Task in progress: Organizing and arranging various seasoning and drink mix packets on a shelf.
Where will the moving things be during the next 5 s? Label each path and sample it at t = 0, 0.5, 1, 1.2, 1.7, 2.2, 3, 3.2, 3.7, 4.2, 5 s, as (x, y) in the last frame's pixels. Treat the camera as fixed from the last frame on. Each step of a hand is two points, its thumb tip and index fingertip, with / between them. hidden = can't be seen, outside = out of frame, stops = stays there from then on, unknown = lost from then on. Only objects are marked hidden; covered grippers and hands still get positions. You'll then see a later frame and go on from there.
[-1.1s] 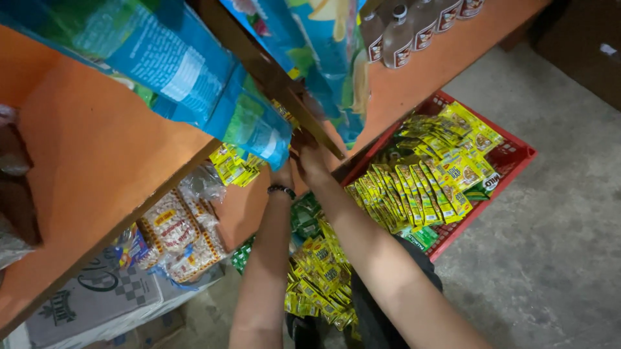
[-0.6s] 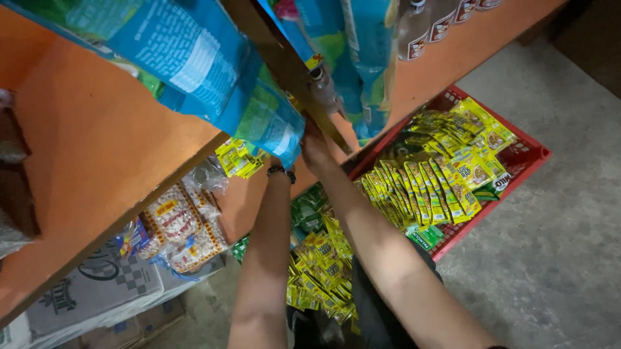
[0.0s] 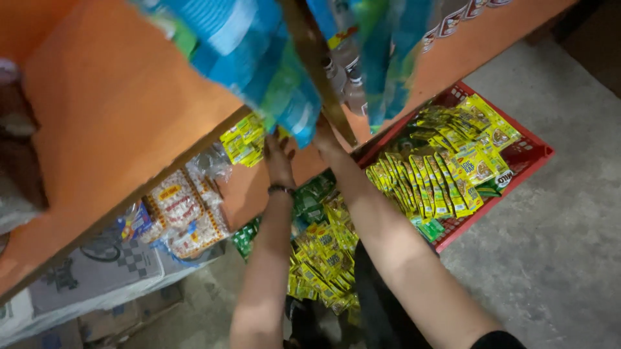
strip of yellow Magic Sarap seasoning packets: hidden (240, 230) (240, 230) (240, 230) (238, 232) (238, 232) (182, 262) (171, 289) (205, 274) (206, 308) (198, 306)
left hand: (270, 134)/(275, 129) (266, 220)/(267, 219) (277, 239)/(281, 238) (278, 243)/(279, 243) (256, 243)/(250, 244) (259, 238)/(258, 242) (202, 228)/(202, 229) (177, 244)/(183, 241) (261, 254)/(253, 243) (165, 265)/(151, 253) (269, 298)/(266, 291)
right hand: (299, 119)/(307, 105) (298, 186)/(290, 180) (316, 225)/(311, 213) (309, 244)/(302, 238) (281, 237)/(275, 223) (276, 239)/(279, 226) (230, 247)/(228, 232) (223, 245)/(225, 231) (216, 239)/(204, 224) (317, 235)/(296, 236) (235, 221)/(232, 220)

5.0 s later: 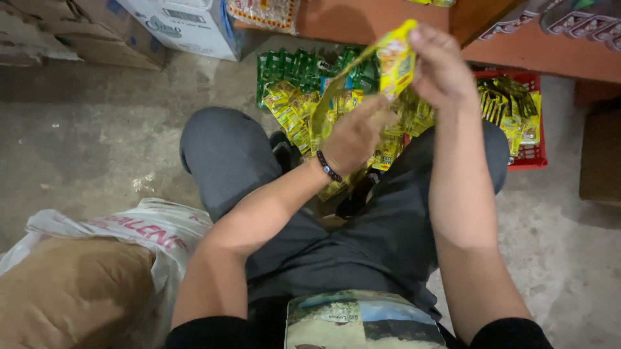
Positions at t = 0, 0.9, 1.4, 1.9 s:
left hand: (379, 126)/(392, 116) (354, 67)/(371, 73) (376, 100)/(381, 99) (341, 62)/(324, 11)
right hand: (414, 34)/(404, 32) (410, 37)/(397, 38) (386, 53)/(379, 47) (397, 65)/(386, 53)

